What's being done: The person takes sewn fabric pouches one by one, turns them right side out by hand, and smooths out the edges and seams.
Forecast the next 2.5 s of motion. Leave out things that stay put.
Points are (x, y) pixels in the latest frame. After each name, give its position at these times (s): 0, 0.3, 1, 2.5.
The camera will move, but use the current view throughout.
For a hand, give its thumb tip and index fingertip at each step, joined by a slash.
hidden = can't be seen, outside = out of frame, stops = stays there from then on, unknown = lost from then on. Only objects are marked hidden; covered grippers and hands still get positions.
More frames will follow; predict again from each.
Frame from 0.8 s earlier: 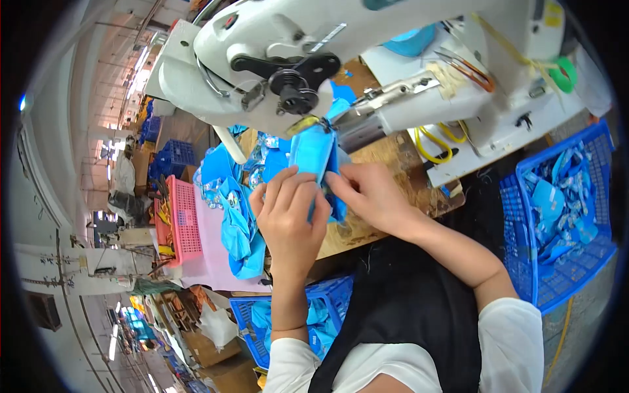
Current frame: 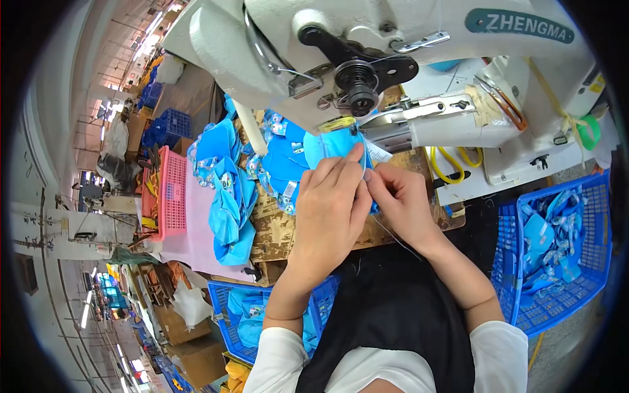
blue fabric pouch: (336, 157) (345, 162) (338, 158) (332, 145)
left hand: (363, 189)/(362, 177) (358, 192)/(358, 180) (346, 181)/(343, 175) (357, 171)/(355, 158)
right hand: (368, 179)/(376, 199) (378, 187)/(375, 189) (343, 211)/(347, 161) (360, 170)/(365, 188)

